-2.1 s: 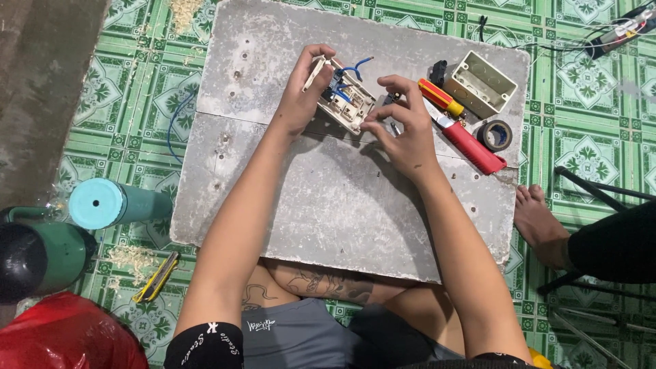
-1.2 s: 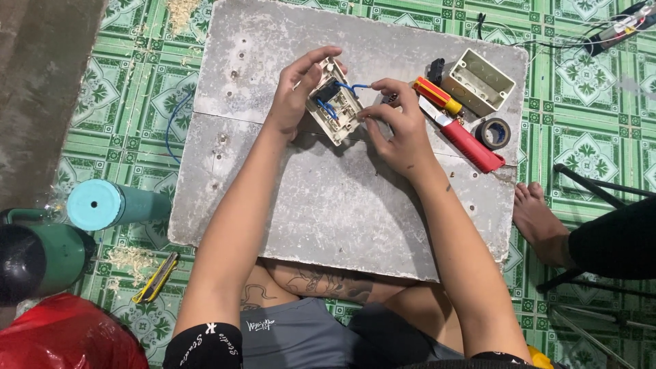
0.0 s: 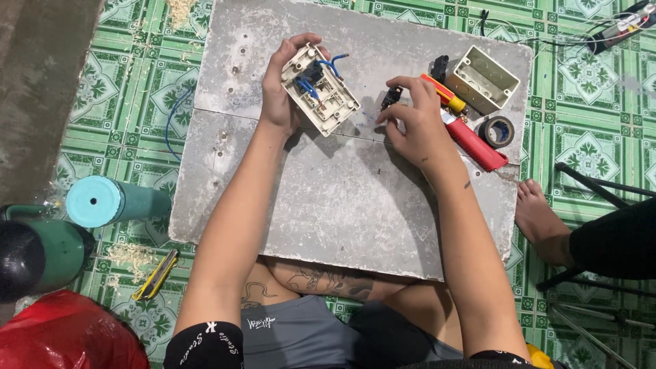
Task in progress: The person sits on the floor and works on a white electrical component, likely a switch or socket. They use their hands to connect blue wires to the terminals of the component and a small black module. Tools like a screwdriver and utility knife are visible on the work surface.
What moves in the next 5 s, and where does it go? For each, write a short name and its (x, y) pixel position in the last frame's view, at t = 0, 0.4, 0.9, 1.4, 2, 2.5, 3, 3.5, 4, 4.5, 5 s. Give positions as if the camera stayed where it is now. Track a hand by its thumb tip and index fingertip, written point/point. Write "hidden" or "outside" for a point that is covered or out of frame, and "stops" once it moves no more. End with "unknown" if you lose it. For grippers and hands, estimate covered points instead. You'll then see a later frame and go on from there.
white socket plate with blue wires: (320, 89) (324, 92) (329, 95) (331, 98) (332, 97) (334, 100) (334, 102) (336, 103) (339, 106) (342, 108) (351, 115)
left hand: (290, 43)/(317, 41) (299, 48)/(325, 47) (309, 52)/(332, 52) (314, 53)/(337, 54) (316, 53)/(336, 54) (320, 55)/(341, 57) (325, 58)/(344, 58) (327, 60)/(345, 60) (333, 63)/(350, 63) (337, 65)/(352, 66) (347, 71)/(361, 76)
right hand: (390, 119)/(381, 126) (376, 145)/(375, 141) (371, 136)/(380, 133) (369, 121)/(370, 118) (379, 120)/(375, 118) (375, 119)/(372, 120) (369, 122)/(365, 120) (366, 124)/(364, 121) (365, 122)/(366, 122) (360, 127)/(365, 124) (360, 128)/(363, 126)

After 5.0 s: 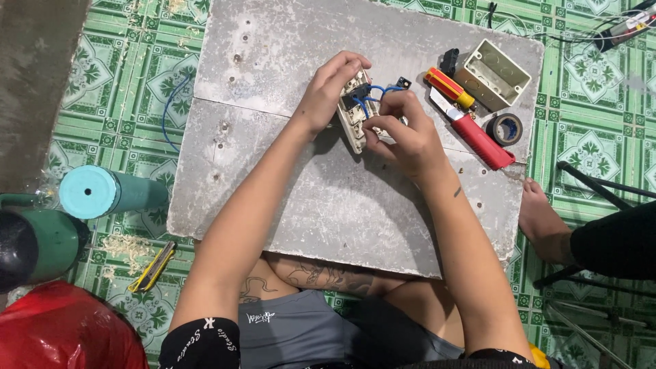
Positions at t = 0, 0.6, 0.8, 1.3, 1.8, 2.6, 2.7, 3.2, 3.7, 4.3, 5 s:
left hand: (357, 63)/(371, 69) (359, 64)/(371, 71) (360, 64)/(371, 71) (363, 66)/(371, 72) (364, 69)/(372, 70) (364, 69)/(370, 72) (364, 69)/(369, 74) (365, 70)/(368, 75) (362, 68)/(368, 71) (354, 60)/(362, 64) (350, 57)/(360, 61)
right hand: (368, 124)/(371, 122) (366, 122)/(368, 120) (366, 122)/(369, 120) (360, 122)/(366, 121) (361, 122)/(365, 119) (357, 124)/(358, 120) (356, 125)/(357, 119) (357, 125)/(356, 118) (360, 126)/(356, 116) stops

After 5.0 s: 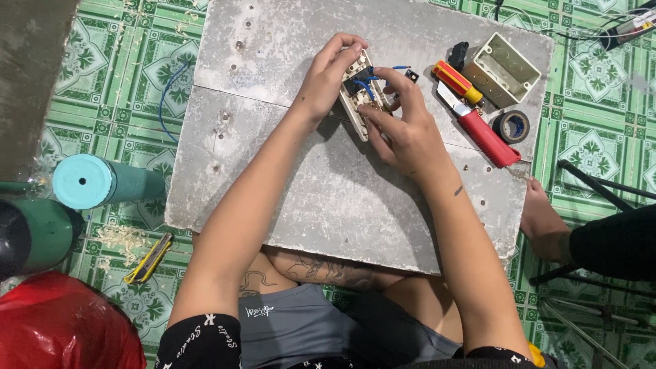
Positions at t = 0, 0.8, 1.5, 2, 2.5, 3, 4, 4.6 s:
right hand: (370, 118)/(359, 106) (351, 140)/(351, 104) stops

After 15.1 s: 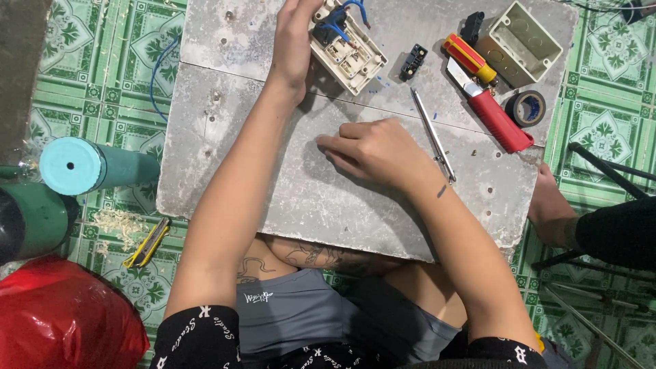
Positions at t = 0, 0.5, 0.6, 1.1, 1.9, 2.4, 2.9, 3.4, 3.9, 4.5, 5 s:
white socket plate with blue wires: (344, 47) (350, 56) (350, 59) (353, 61) (341, 52) (344, 58) (344, 57) (350, 66) (356, 75) (360, 87) (360, 91)
left hand: outside (333, 1)/outside (335, 4)/(354, 1) (342, 6)/(353, 10) outside outside/(348, 2) outside/(347, 4) (343, 11)/(356, 15) (361, 26)/(370, 27) (370, 40)/(378, 41) (374, 44)/(379, 48)
right hand: (329, 152)/(320, 142) (329, 147)/(329, 144) (331, 148)/(333, 145) (335, 135)/(339, 136) (342, 132)/(344, 124) (351, 131)/(350, 125) (370, 113)/(374, 112) (403, 89)/(398, 89) (391, 95)/(392, 98) (379, 93)/(380, 95) (383, 95)/(383, 98)

